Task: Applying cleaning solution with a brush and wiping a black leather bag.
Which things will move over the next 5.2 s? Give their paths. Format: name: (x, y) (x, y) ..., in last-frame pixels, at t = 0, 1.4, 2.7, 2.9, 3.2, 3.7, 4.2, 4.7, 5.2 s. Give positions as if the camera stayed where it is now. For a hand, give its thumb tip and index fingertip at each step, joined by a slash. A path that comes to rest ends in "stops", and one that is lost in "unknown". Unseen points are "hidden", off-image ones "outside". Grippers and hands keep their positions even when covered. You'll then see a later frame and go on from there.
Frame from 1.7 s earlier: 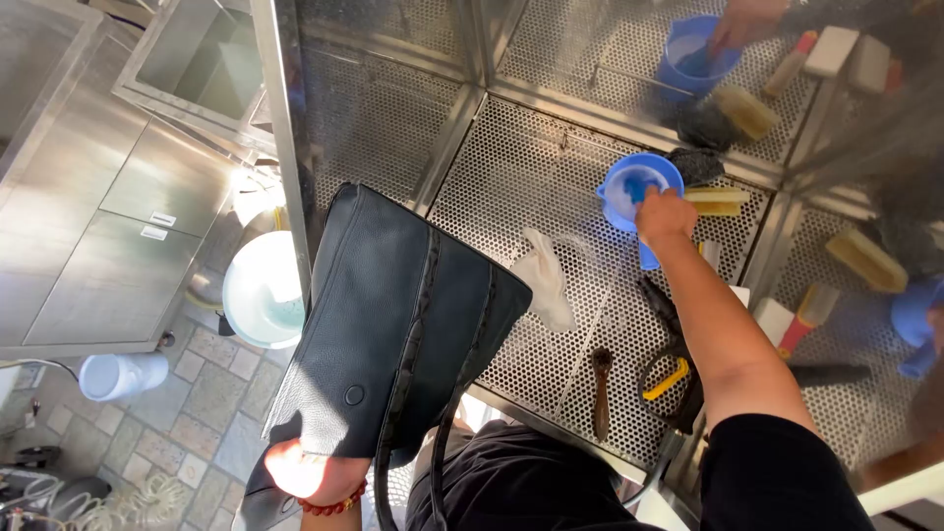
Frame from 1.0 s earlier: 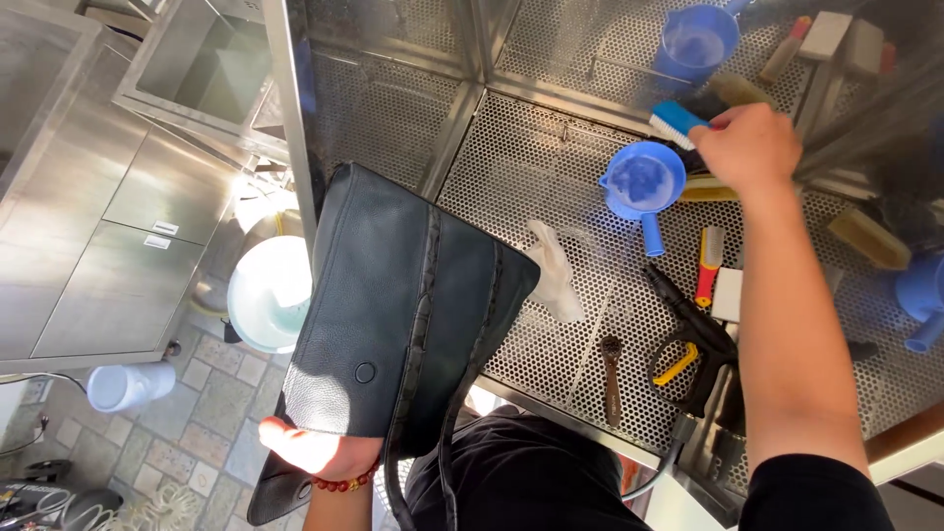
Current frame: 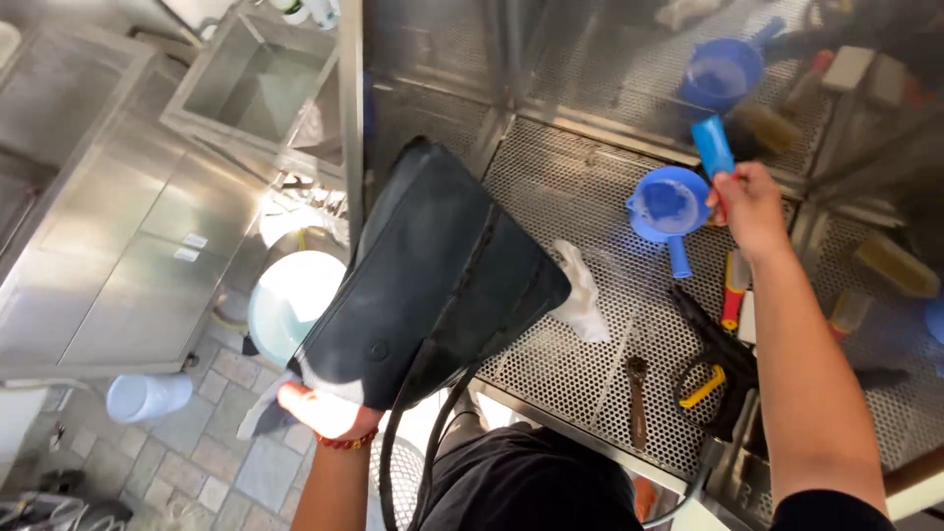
black leather bag: (428, 288) (444, 315) (437, 333) (448, 334) (459, 319) (455, 314) (447, 310) (430, 312) (448, 319)
blue scrub brush with red handle: (715, 155) (498, 264) (449, 317) (451, 307) (433, 328) (462, 359) (446, 401) (431, 418) (442, 399)
left hand: (290, 362)/(354, 295) (328, 354)/(406, 320) (345, 338)/(432, 317) (343, 340)/(431, 321) (344, 336)/(435, 320) (328, 336)/(428, 319) (315, 337)/(420, 313) (311, 319)/(411, 294) (287, 373)/(394, 335)
right hand: (726, 168)/(727, 174) (491, 288)/(513, 309) (459, 316)/(500, 331) (449, 315)/(496, 330) (450, 329)/(493, 342) (467, 352)/(504, 344) (460, 374)/(496, 343) (441, 402)/(486, 362) (470, 351)/(511, 339)

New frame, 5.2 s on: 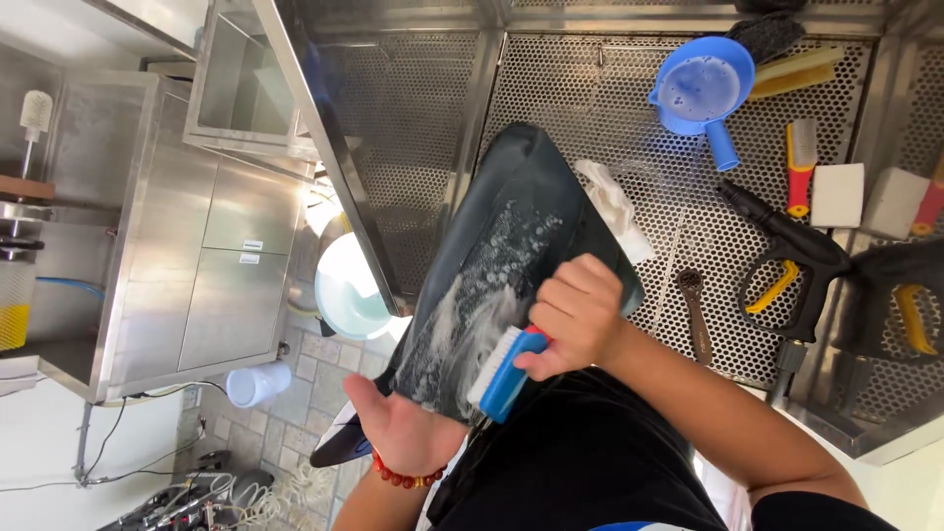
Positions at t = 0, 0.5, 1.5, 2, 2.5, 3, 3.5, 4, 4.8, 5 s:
black leather bag: (494, 288) (491, 287) (508, 302) (505, 306) (498, 326) (486, 337) (490, 328) (496, 325) (522, 271) (517, 279)
blue scrub brush with red handle: (506, 372) (504, 372) (528, 291) (550, 265) (572, 228) (586, 263) (539, 220) (512, 237) (494, 306) (504, 296)
left hand: (346, 375)/(443, 315) (339, 410)/(444, 335) (360, 383)/(459, 333) (351, 373)/(431, 318) (339, 392)/(428, 335) (334, 403)/(427, 340) (342, 399)/(431, 339) (351, 394)/(439, 333) (397, 320)/(474, 276) (401, 314)/(468, 272)
right hand: (524, 317)/(566, 296) (540, 299)/(574, 302) (570, 247)/(594, 261) (578, 251)/(595, 268) (579, 245)/(599, 275) (596, 250)/(609, 278) (574, 220)/(590, 251) (548, 210)/(580, 236) (518, 278)/(560, 287) (532, 281)/(568, 298)

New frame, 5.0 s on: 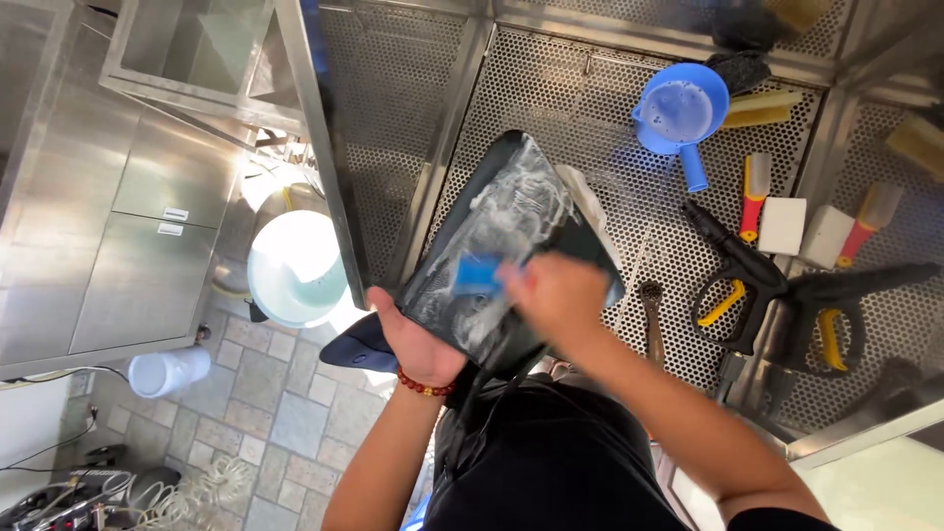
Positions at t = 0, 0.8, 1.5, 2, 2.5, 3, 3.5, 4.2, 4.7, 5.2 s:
black leather bag: (499, 258) (424, 314) (502, 296) (521, 277) (516, 283) (507, 278) (505, 274) (509, 268) (499, 281) (497, 282)
blue scrub brush with red handle: (482, 274) (591, 246) (665, 212) (563, 203) (502, 216) (517, 203) (498, 270) (485, 284) (524, 235) (506, 244)
left hand: (372, 287)/(447, 247) (279, 423)/(333, 344) (356, 314)/(393, 281) (448, 306)/(466, 281) (477, 317)/(504, 304) (474, 319)/(485, 300) (474, 342)/(479, 299) stops
right hand: (514, 262)/(547, 282) (575, 242)/(558, 247) (616, 239)/(624, 242) (572, 221)/(590, 213) (519, 234)/(515, 207) (524, 233)/(519, 209) (519, 255)/(505, 249) (514, 246)/(494, 247) (551, 194)/(549, 200) (531, 203)/(514, 206)

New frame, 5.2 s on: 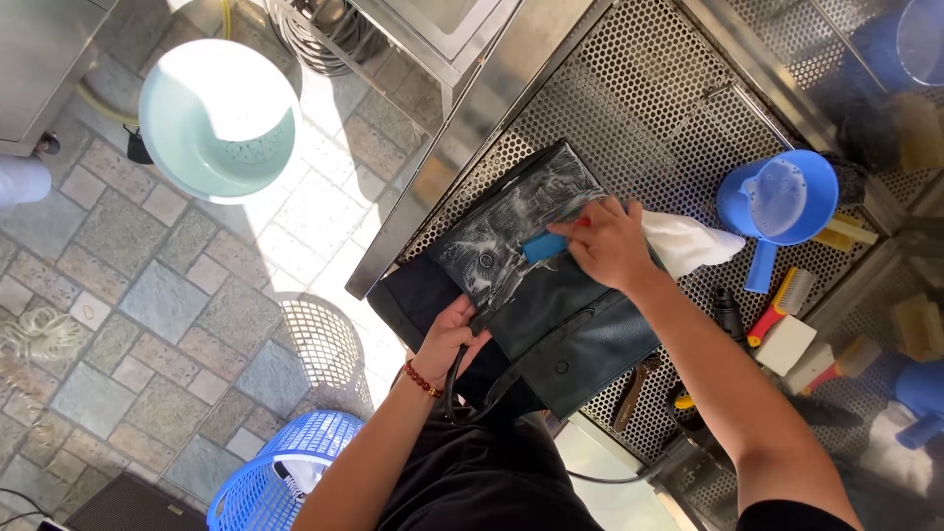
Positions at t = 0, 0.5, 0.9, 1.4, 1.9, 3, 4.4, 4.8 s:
black leather bag: (524, 283) (530, 281) (533, 277) (538, 274) (545, 274) (554, 261) (529, 266) (533, 256)
blue scrub brush with red handle: (547, 245) (522, 293) (520, 269) (500, 311) (472, 355) (470, 363) (521, 398) (533, 363)
left hand: (473, 341)/(491, 289) (475, 339)/(492, 287) (471, 338)/(495, 295) (421, 293)/(486, 299) (412, 291)/(504, 281) (403, 311)/(487, 291) (461, 324)/(508, 293) (476, 335)/(510, 294)
right hand: (598, 217)/(578, 209) (562, 276)/(541, 266) (527, 283)/(508, 273) (524, 299)/(503, 289) (509, 315)/(489, 302) (490, 374)/(491, 342) (533, 417)/(542, 385) (545, 381)/(553, 358)

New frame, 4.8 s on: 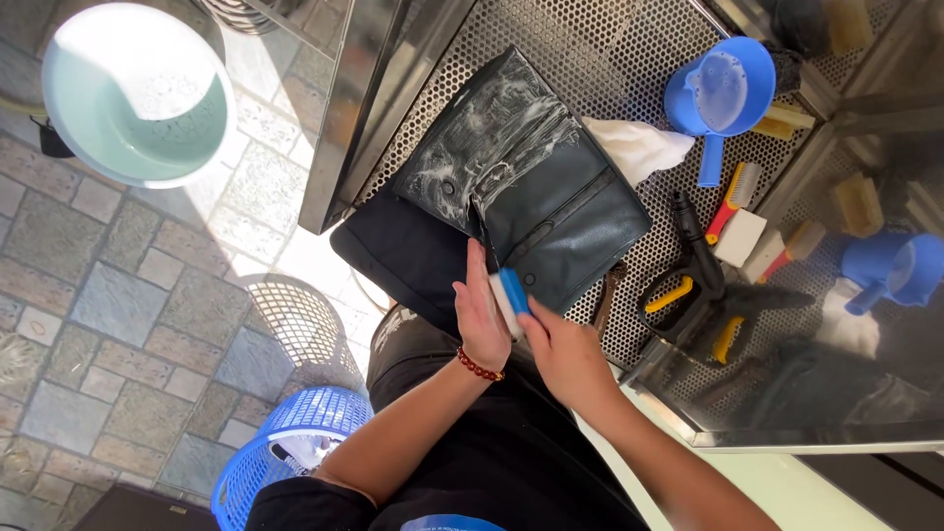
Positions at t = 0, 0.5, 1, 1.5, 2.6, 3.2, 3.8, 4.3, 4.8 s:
black leather bag: (494, 199) (501, 200) (514, 189) (526, 184) (531, 187) (523, 199) (513, 197) (515, 205) (504, 208)
blue scrub brush with red handle: (510, 301) (515, 274) (518, 263) (523, 294) (543, 293) (491, 291) (521, 274) (658, 213) (717, 79)
left hand: (451, 285)/(479, 243) (495, 284)/(502, 256) (482, 278)/(494, 247) (486, 261)/(494, 230) (462, 233)/(499, 213) (438, 285)/(440, 268) (418, 284)/(436, 289) (497, 298)/(507, 281) (492, 302)/(495, 285)
right hand: (524, 314)/(529, 294) (535, 295)/(525, 278) (538, 284)/(525, 316) (534, 301)/(512, 316) (524, 321)/(540, 287) (492, 303)/(486, 288) (515, 297)/(523, 276) (649, 234)/(669, 216) (715, 104)/(728, 88)

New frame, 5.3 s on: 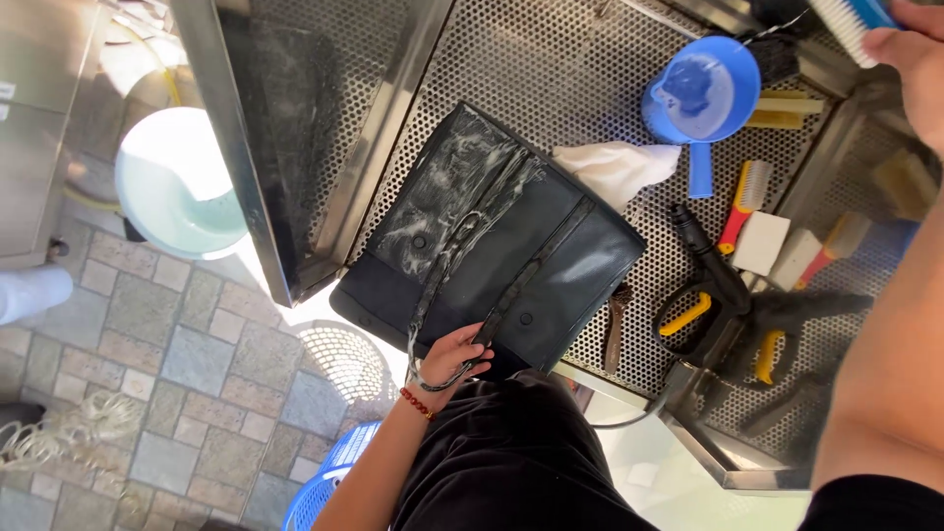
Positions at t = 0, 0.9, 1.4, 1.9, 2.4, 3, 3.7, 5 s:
black leather bag: (487, 248) (483, 238) (482, 255) (483, 260) (454, 265) (453, 252) (453, 261) (454, 267)
blue scrub brush with red handle: (858, 22) (749, 112) (672, 251) hidden hidden (627, 285) stops
white cloth: (619, 168) (619, 168) (619, 168) (619, 168) (562, 230) (453, 355) (473, 349) (443, 361)
left hand: (481, 347)/(490, 328) (467, 351)/(479, 323) (415, 332)/(422, 319) (420, 336)/(405, 307) (418, 341)/(411, 318) (442, 331)/(433, 316) (496, 343)/(501, 327) (428, 341)/(436, 330)
right hand: (859, 43)/(874, 12) (755, 124)/(762, 119) (701, 254)/(672, 269) (640, 235)/(638, 207) (581, 241)/(574, 231) (459, 374)/(452, 341) (473, 342)/(474, 318) (451, 392)/(466, 329)

